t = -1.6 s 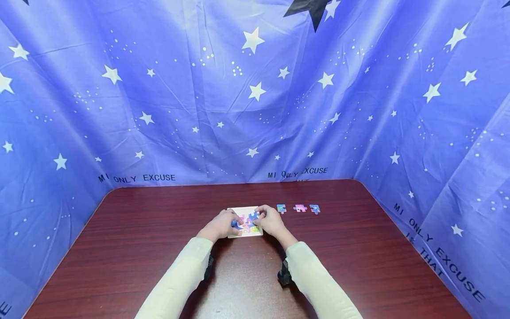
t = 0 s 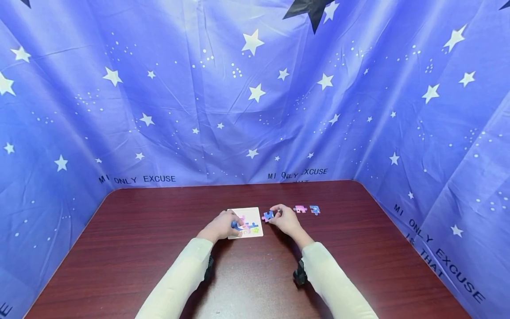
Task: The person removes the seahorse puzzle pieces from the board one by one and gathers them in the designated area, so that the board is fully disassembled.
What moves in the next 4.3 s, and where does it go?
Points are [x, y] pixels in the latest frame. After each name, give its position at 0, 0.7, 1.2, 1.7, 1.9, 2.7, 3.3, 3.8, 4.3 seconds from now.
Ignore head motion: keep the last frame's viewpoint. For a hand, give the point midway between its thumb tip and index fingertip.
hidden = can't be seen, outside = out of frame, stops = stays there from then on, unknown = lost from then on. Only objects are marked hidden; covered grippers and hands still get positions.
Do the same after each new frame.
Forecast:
blue puzzle piece with pink tab: [268, 216] [276, 216] [280, 216] [284, 216] [286, 216] [296, 218] [304, 219] [310, 220] [314, 221]
right hand: [274, 217] [282, 217] [287, 218] [291, 218] [293, 218] [303, 219] [311, 221] [317, 221] [321, 222]

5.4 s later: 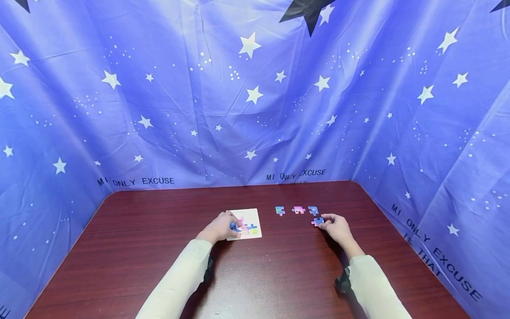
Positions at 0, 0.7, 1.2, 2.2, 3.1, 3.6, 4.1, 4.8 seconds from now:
right hand: [326, 222] [324, 222] [323, 221] [324, 221] [307, 219] [287, 220] [269, 222] [253, 225]

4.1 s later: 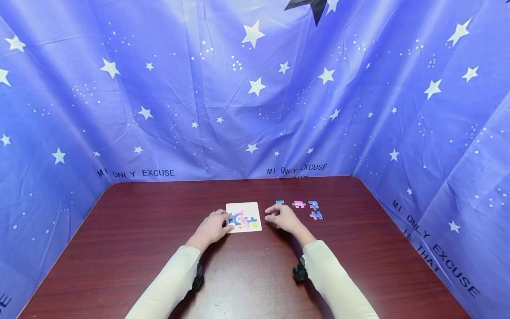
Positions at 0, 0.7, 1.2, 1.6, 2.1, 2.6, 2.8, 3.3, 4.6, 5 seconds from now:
right hand: [269, 217] [253, 219] stops

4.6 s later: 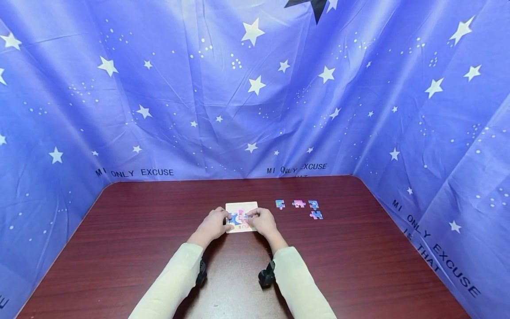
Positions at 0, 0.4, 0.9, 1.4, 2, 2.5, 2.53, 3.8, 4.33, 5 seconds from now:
pink puzzle piece: [243, 215] [243, 215] [243, 216] [243, 215] [245, 216] [249, 215] [249, 214] [268, 212] [274, 212] [284, 213]
right hand: [250, 219] [250, 219] [251, 218] [252, 218] [253, 218] [257, 217] [258, 217] [274, 216] [281, 216] [291, 217]

